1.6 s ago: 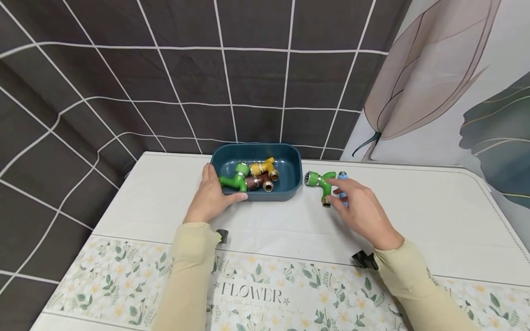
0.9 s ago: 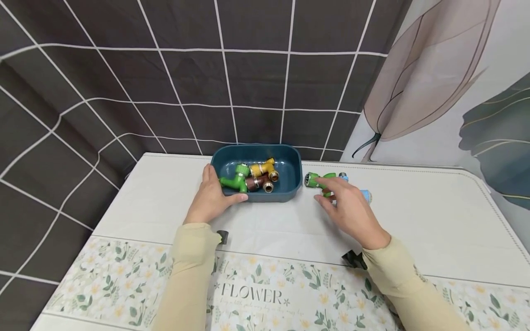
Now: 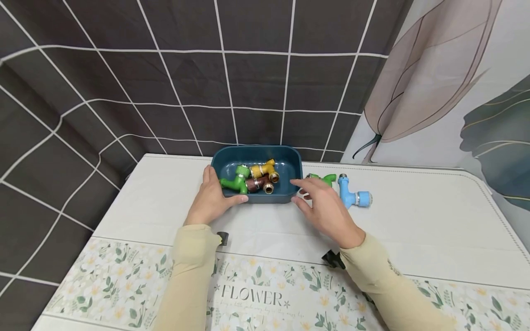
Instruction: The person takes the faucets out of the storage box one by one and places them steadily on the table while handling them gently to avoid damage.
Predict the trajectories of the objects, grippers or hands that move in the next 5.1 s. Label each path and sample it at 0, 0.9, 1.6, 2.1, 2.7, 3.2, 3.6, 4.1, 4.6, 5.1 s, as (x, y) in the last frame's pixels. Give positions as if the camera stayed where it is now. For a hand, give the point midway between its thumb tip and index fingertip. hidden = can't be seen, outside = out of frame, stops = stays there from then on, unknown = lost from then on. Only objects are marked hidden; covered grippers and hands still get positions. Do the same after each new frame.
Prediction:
right hand: (294, 191) (278, 189) (268, 188) (265, 188) (264, 190) (265, 189) (267, 187) (268, 186) stops

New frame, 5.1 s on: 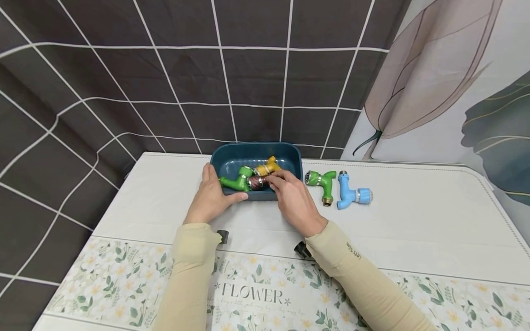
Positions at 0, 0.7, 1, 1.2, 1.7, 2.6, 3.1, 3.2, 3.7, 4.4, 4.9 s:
brown faucet: (260, 181) (263, 175) (265, 173) (267, 172) (272, 170) (284, 168) (289, 168) (290, 168) (302, 170) (314, 172) (327, 172)
right hand: (271, 182) (273, 179) (276, 179) (278, 179) (281, 179) (294, 181) (300, 183) (301, 184) (312, 187) (325, 190) (340, 191)

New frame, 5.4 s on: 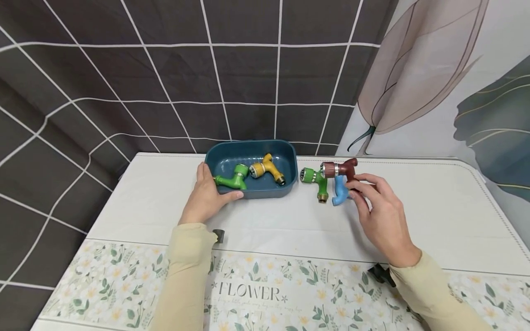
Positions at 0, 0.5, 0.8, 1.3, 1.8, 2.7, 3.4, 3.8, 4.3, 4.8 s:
brown faucet: (340, 169) (354, 171) (362, 172) (371, 176) (374, 176) stops
right hand: (354, 189) (366, 191) (373, 193) (382, 195) (385, 196) (388, 196) (389, 201) (390, 203) stops

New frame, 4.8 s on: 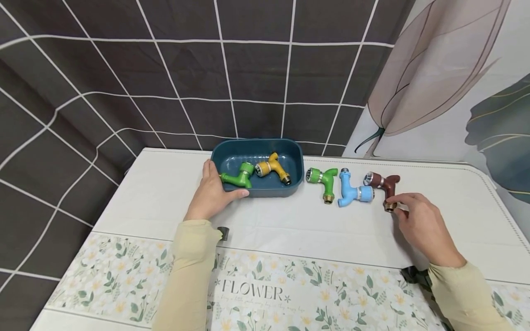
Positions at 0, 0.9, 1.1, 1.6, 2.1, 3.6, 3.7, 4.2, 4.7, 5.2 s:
right hand: (401, 207) (381, 193) (375, 193) (351, 187) (331, 182) (297, 170) (296, 169) (288, 169) (282, 168) (279, 170)

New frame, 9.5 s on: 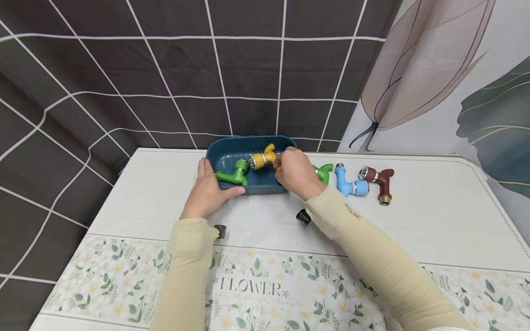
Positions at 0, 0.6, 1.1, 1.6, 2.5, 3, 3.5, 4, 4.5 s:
yellow faucet: (268, 156) (272, 155) (276, 158) (285, 161) (304, 172) (311, 177) (312, 186) (312, 191) (311, 196)
right hand: (280, 169) (286, 170) (290, 174) (300, 179) (319, 191) (327, 197) (329, 204) (329, 208) (327, 212)

